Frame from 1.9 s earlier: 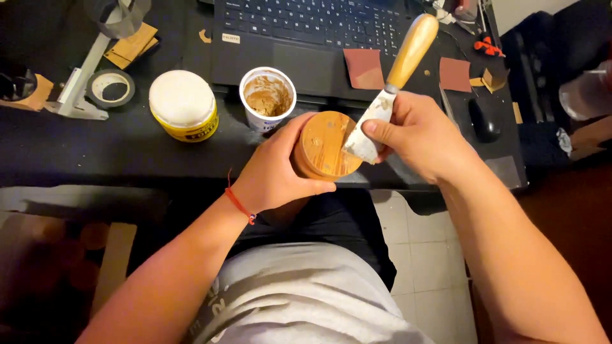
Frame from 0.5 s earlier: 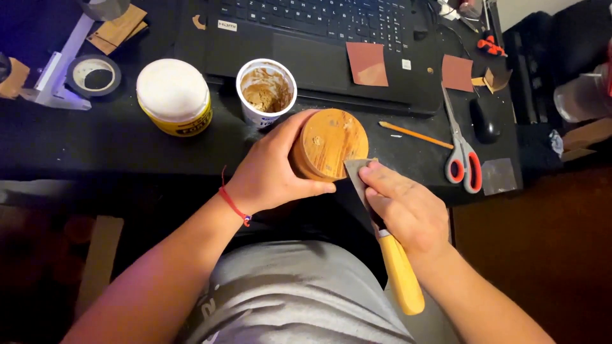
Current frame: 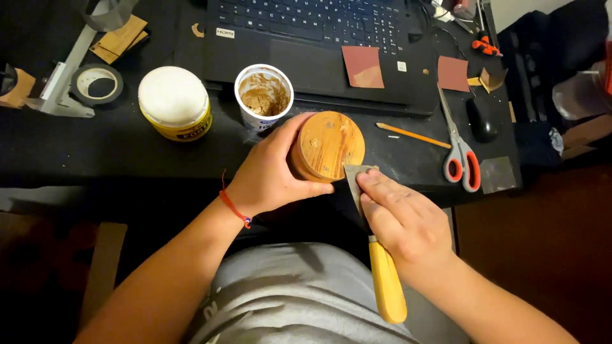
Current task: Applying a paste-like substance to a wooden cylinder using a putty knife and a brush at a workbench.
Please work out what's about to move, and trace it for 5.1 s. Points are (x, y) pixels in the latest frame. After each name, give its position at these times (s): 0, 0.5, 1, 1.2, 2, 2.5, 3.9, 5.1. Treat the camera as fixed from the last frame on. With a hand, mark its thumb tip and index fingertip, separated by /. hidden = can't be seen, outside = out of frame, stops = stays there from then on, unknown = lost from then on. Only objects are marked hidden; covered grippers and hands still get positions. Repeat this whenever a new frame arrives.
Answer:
putty knife with wooden handle: (374, 239) (380, 241) (427, 272) (365, 282) (469, 204) (407, 120) (410, 114) (402, 118)
right hand: (365, 201)/(363, 198) (376, 212)/(369, 204) (390, 233)/(392, 238) (343, 268)/(362, 271) (413, 201)/(412, 198) (374, 139)/(384, 157) (379, 131)/(381, 140) (374, 135)/(375, 145)

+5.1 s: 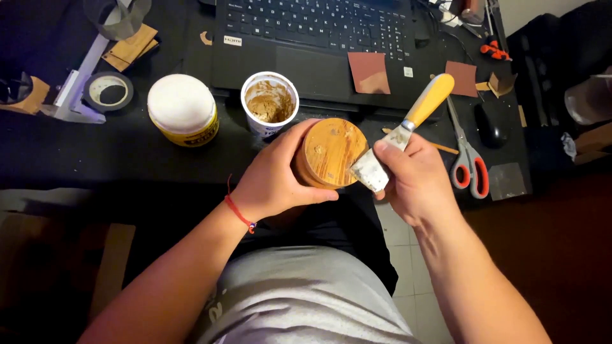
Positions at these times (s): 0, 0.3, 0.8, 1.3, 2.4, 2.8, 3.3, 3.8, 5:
putty knife with wooden handle: (406, 127) (408, 126) (413, 131) (409, 130) (393, 209) (377, 203) (400, 179) (381, 79) (432, 216)
right hand: (378, 144)/(379, 153) (379, 141)/(380, 152) (382, 144)/(383, 152) (381, 141)/(385, 151) (387, 197)/(363, 178) (369, 178)/(355, 165) (371, 157)/(363, 152) (361, 106)/(367, 117) (397, 178)/(398, 176)

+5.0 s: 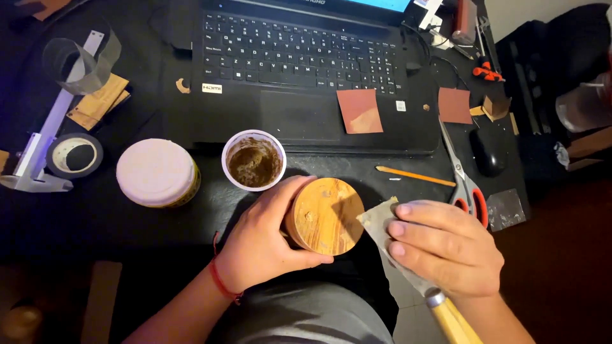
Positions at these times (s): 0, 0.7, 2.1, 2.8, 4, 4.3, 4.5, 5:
wooden cylinder: (326, 217) (326, 215) (327, 214) (321, 216) (345, 220) (346, 219) (341, 212) (341, 209)
putty knife with wooden handle: (433, 297) (362, 131) (444, 157) (359, 200) (419, 342) outside outside (365, 323)
left hand: (328, 261)/(314, 180) (329, 260)/(311, 179) (327, 261)/(311, 180) (323, 262)/(312, 181) (348, 257)/(332, 180) (345, 260)/(344, 179) (358, 251)/(329, 179) (346, 248)/(328, 171)
right hand: (393, 248)/(393, 246) (349, 154)/(355, 168) (402, 173)/(394, 176) (331, 217)/(322, 210) (383, 297)/(382, 291) (394, 307)/(380, 290) (381, 309)/(374, 290) (362, 289)/(352, 272)

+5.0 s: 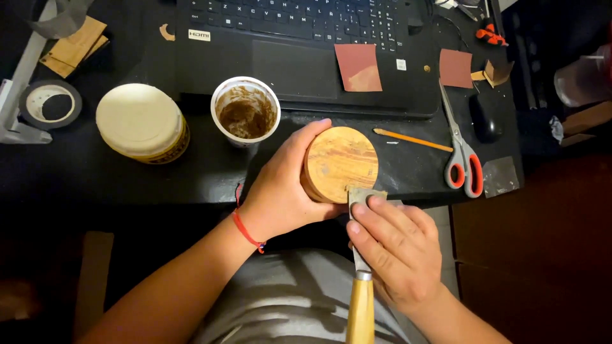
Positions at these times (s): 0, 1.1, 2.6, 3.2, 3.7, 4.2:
putty knife with wooden handle: (363, 274) (387, 272) (422, 193) (410, 155) (452, 185) (414, 207)
right hand: (361, 242)/(351, 226) (374, 234)/(363, 226) (386, 191)/(370, 185) (378, 166)/(363, 165) (402, 185)/(393, 184) (380, 202)/(364, 196)

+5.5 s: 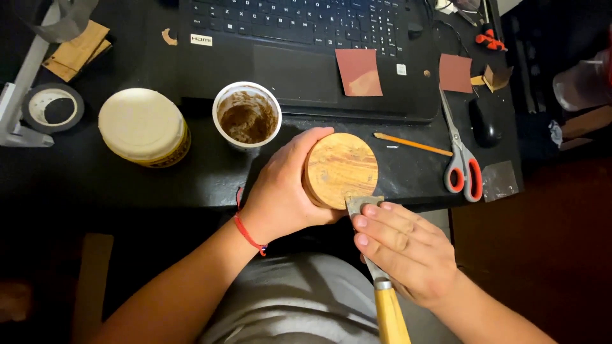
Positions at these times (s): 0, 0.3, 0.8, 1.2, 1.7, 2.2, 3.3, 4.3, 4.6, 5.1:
putty knife with wooden handle: (382, 283) (401, 291) (410, 265) (420, 291) (372, 283) (418, 247) (442, 157) (419, 167) (412, 174) (409, 272)
right hand: (366, 254)/(358, 240) (373, 256)/(368, 246) (374, 237)/(368, 226) (388, 253)/(382, 242) (357, 252)/(352, 242) (385, 220)/(378, 214) (410, 164)/(397, 163) (391, 171)/(378, 171) (379, 179)/(371, 176) (395, 250)/(379, 232)

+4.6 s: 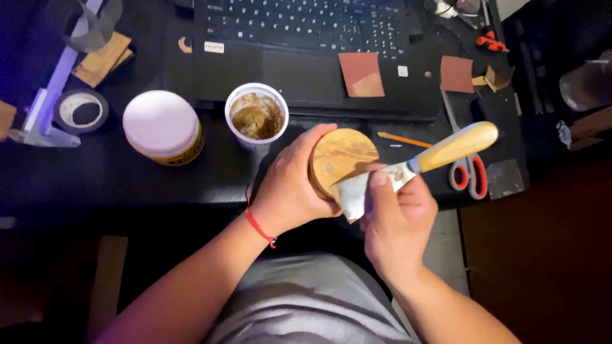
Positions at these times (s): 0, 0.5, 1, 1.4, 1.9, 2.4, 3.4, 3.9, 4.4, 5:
putty knife with wooden handle: (413, 166) (410, 258) (354, 267) (368, 280) (433, 125) (427, 129) (415, 142) (480, 183) (417, 187) (399, 174)
left hand: (344, 203)/(335, 127) (351, 205)/(332, 129) (352, 205)/(332, 131) (348, 204)/(331, 130) (351, 206)/(333, 130) (350, 205)/(332, 129) (352, 204)/(332, 126) (353, 210)/(328, 126) (366, 209)/(331, 124) (380, 204)/(336, 121)
right hand: (382, 172)/(374, 169) (397, 237)/(382, 220) (362, 237)/(349, 222) (372, 253)/(357, 235) (402, 152)/(400, 149) (397, 142)/(392, 153) (384, 153)/(379, 167) (457, 186)/(449, 194) (400, 189)/(398, 209) (383, 184)/(379, 204)

